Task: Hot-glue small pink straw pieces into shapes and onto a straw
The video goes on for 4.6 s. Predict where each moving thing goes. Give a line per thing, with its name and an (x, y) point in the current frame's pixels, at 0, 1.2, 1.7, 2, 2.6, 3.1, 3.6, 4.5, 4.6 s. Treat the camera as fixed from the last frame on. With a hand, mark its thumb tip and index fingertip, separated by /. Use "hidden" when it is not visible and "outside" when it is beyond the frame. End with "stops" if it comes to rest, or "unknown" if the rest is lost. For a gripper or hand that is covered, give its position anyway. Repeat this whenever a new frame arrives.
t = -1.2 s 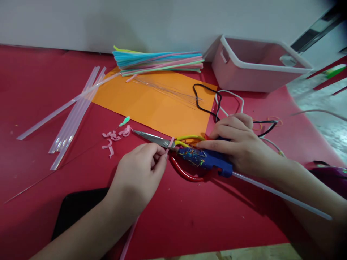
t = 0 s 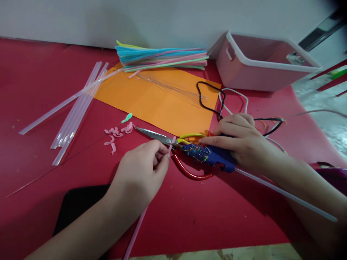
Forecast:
blue hot glue gun: (209, 155) (215, 151) (255, 134) (258, 168) (240, 177) (240, 175) (239, 174) (238, 181) (243, 177)
long pink straw: (145, 211) (147, 206) (143, 211) (153, 209) (179, 145) (179, 147) (179, 148) (142, 222) (140, 228)
left hand: (168, 155)/(166, 160) (167, 161)/(163, 168) (169, 159)/(166, 162) (179, 164)/(176, 167) (167, 162)/(167, 168) (166, 165)/(167, 171) (167, 166)/(168, 171) (179, 164)/(178, 163) (180, 166)/(179, 164)
right hand: (213, 143)/(201, 144) (219, 140)/(208, 139) (235, 138)/(234, 134) (236, 168)/(229, 155) (227, 174)/(219, 163) (226, 175)/(221, 163) (227, 173)/(222, 163) (229, 170)/(217, 162) (230, 168)/(221, 161)

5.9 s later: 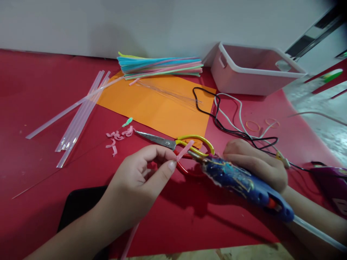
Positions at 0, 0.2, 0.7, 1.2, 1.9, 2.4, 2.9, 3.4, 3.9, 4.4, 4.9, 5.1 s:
blue hot glue gun: (245, 184) (236, 181) (240, 174) (230, 185) (239, 176) (245, 162) (248, 166) (238, 182) (234, 187) (236, 187) (233, 186) (233, 185)
long pink straw: (137, 226) (139, 224) (139, 224) (146, 214) (151, 206) (143, 206) (145, 209) (156, 203) (144, 225) (137, 237) (138, 236) (139, 234)
left hand: (175, 165)/(174, 165) (177, 165)/(174, 165) (178, 164)/(175, 167) (179, 164)/(176, 166) (179, 165)/(177, 170) (169, 153)/(174, 166) (174, 160)/(170, 171) (178, 169)/(172, 173) (178, 171)/(171, 178) (171, 170)/(166, 180) stops
right hand: (226, 172)/(219, 164) (224, 172)/(215, 165) (226, 167)/(218, 160) (224, 171)/(211, 165) (225, 167)/(219, 160) (226, 160)/(226, 152) (229, 164)/(227, 153) (226, 172)/(218, 166) (225, 177)/(216, 169) (227, 174)/(217, 170) (224, 175)/(218, 170) (223, 175)/(217, 171)

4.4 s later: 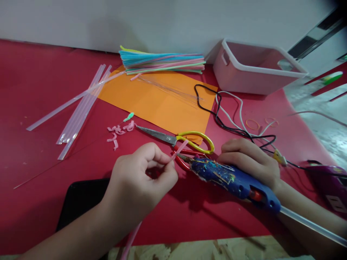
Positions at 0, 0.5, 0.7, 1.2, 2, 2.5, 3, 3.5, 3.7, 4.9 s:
blue hot glue gun: (234, 181) (232, 180) (231, 179) (235, 178) (235, 179) (235, 177) (239, 176) (240, 180) (247, 175) (239, 173)
long pink straw: (138, 225) (139, 224) (140, 222) (139, 224) (151, 204) (151, 205) (151, 205) (150, 209) (146, 215) (143, 221)
left hand: (172, 164)/(167, 173) (174, 164)/(167, 172) (174, 165)/(167, 172) (174, 164)/(167, 172) (177, 161)/(174, 169) (176, 161)/(174, 169) (183, 162)/(179, 169) (181, 161)/(180, 170) (183, 167)/(178, 171) (177, 162)/(176, 170)
right hand: (226, 168)/(217, 165) (224, 169)/(217, 165) (222, 170)/(216, 166) (229, 169)/(220, 164) (225, 170)/(217, 162) (225, 169)/(216, 161) (226, 166)/(219, 161) (227, 168)/(219, 162) (228, 164)/(224, 160) (226, 167)/(219, 160)

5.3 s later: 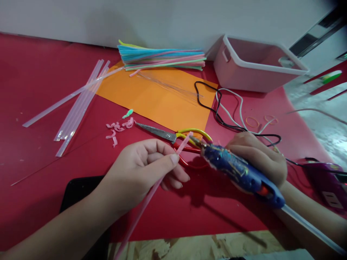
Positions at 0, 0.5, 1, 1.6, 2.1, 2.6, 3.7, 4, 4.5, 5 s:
blue hot glue gun: (241, 172) (237, 178) (233, 170) (238, 170) (230, 176) (239, 157) (248, 172) (241, 190) (213, 141) (217, 135)
long pink straw: (152, 192) (151, 193) (148, 196) (138, 218) (149, 197) (154, 194) (139, 216) (137, 220) (148, 203) (133, 216)
left hand: (181, 156)/(176, 165) (183, 159)/(177, 166) (177, 158)/(175, 166) (177, 159)/(175, 168) (180, 159)/(176, 166) (180, 154)/(177, 165) (182, 167)/(174, 182) (184, 167)/(176, 185) (178, 157)/(173, 168) (180, 156)/(176, 166)
right hand: (226, 162)/(218, 157) (226, 164)/(218, 159) (223, 162)/(217, 156) (226, 162)/(220, 156) (223, 164)/(215, 158) (224, 155)/(223, 148) (228, 161)/(227, 156) (227, 173)/(217, 165) (227, 149)/(217, 136) (238, 143)/(235, 133)

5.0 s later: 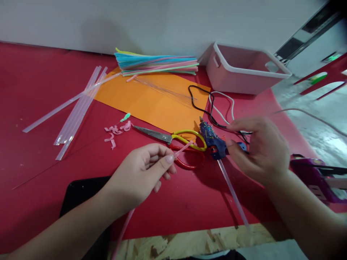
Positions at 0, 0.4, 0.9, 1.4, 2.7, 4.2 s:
long pink straw: (132, 212) (188, 169) (187, 176) (189, 178) (194, 178) (158, 198)
left hand: (175, 156)/(172, 166) (179, 170)/(180, 177) (180, 177)/(180, 188) (183, 177)/(181, 188) (185, 180)/(181, 192) (175, 164)/(175, 172)
right hand: (229, 143)/(225, 133) (196, 175)/(197, 162) (195, 175)/(192, 175) (196, 177)/(197, 175) (209, 173)/(210, 174) (206, 169)/(202, 172)

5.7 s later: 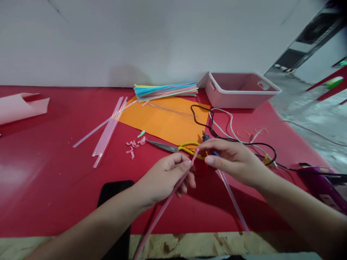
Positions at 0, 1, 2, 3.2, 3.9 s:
blue hot glue gun: (208, 140) (208, 140) (208, 140) (233, 172) (230, 173)
long pink straw: (169, 199) (175, 198) (172, 192) (171, 189) (169, 193)
left hand: (192, 159)/(191, 172) (202, 164)/(201, 175) (190, 154)/(191, 160) (196, 161)/(191, 164) (194, 156)/(188, 163)
right hand: (203, 157)/(197, 153) (209, 156)/(210, 161) (233, 145)/(229, 132) (222, 162)/(216, 162) (223, 159)/(218, 159)

